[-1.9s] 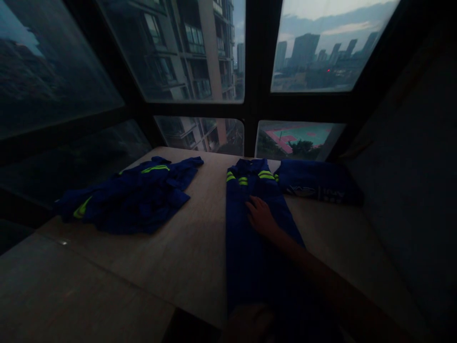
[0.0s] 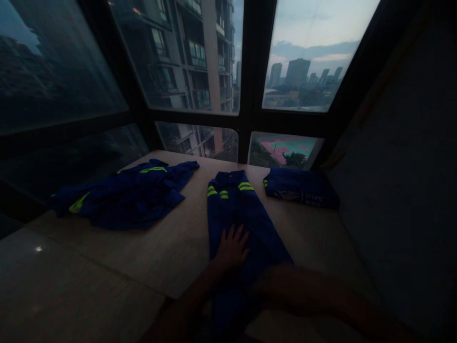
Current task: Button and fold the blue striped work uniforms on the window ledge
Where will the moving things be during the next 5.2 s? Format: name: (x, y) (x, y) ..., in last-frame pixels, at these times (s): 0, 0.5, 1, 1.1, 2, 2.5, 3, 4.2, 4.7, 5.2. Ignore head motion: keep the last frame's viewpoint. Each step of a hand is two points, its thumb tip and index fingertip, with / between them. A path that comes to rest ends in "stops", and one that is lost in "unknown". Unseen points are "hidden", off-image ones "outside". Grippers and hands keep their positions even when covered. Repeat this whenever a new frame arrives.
blue work shirt with neon stripes: (241, 243) (243, 233) (246, 234) (246, 235) (242, 233) (246, 254) (248, 266) (249, 251) (241, 217) (243, 222)
left hand: (250, 250)/(250, 233) (213, 226)/(221, 231) (220, 234)/(215, 228) (217, 237)/(212, 230) (232, 226)/(229, 214) (230, 257)/(229, 238) (203, 275)/(223, 270) (211, 239)/(216, 236) (212, 218)/(215, 222) (212, 228)/(205, 233)
right hand: (262, 304)/(248, 303) (240, 208)/(234, 204) (274, 219)/(275, 214) (273, 221)/(274, 215) (251, 216)/(249, 208) (262, 247)/(259, 232) (292, 274)/(274, 266) (281, 235)/(272, 227) (266, 211)/(267, 213) (268, 217)/(270, 216)

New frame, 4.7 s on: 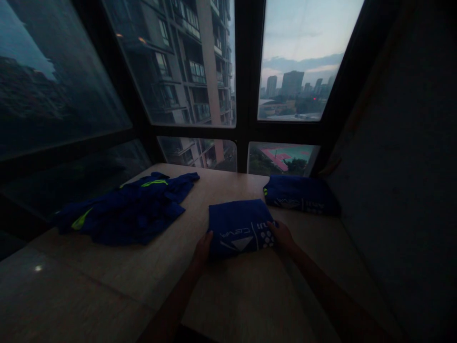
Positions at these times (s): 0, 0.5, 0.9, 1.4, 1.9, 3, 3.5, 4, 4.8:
blue work shirt with neon stripes: (241, 229) (243, 234) (256, 246) (295, 191) (301, 186) (301, 190) stops
blue work shirt with neon stripes: (138, 204) (138, 204) (138, 204) (138, 204) (138, 204) (141, 206) (141, 206) (201, 215) (225, 233)
left hand: (213, 230)/(216, 235) (212, 241)/(206, 247) (223, 248)/(220, 246) (264, 191)/(264, 188) (275, 189)/(271, 185) (152, 202)/(138, 197) (144, 184)/(139, 185) (222, 238)/(222, 237) unknown
right hand: (267, 221)/(268, 223) (269, 227)/(271, 226) (287, 245)/(287, 238) (327, 194)/(333, 190) (330, 196)/(333, 196) (266, 235)/(262, 228) (266, 235)/(263, 227) (266, 233)/(263, 226) (258, 233)/(257, 233)

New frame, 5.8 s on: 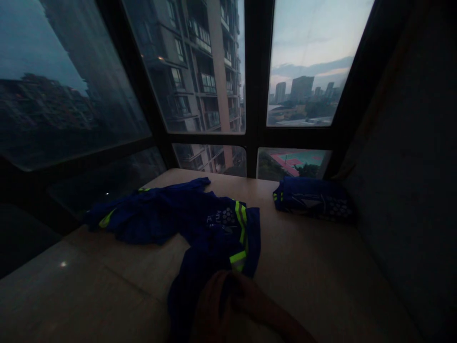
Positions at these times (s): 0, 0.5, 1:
blue work shirt with neon stripes: (220, 243) (220, 245) (227, 254)
left hand: (223, 297)/(226, 277) (231, 303)/(231, 287) (222, 306)/(231, 290)
right hand: (231, 305)/(220, 279) (255, 225)/(243, 218) (271, 252)/(261, 245)

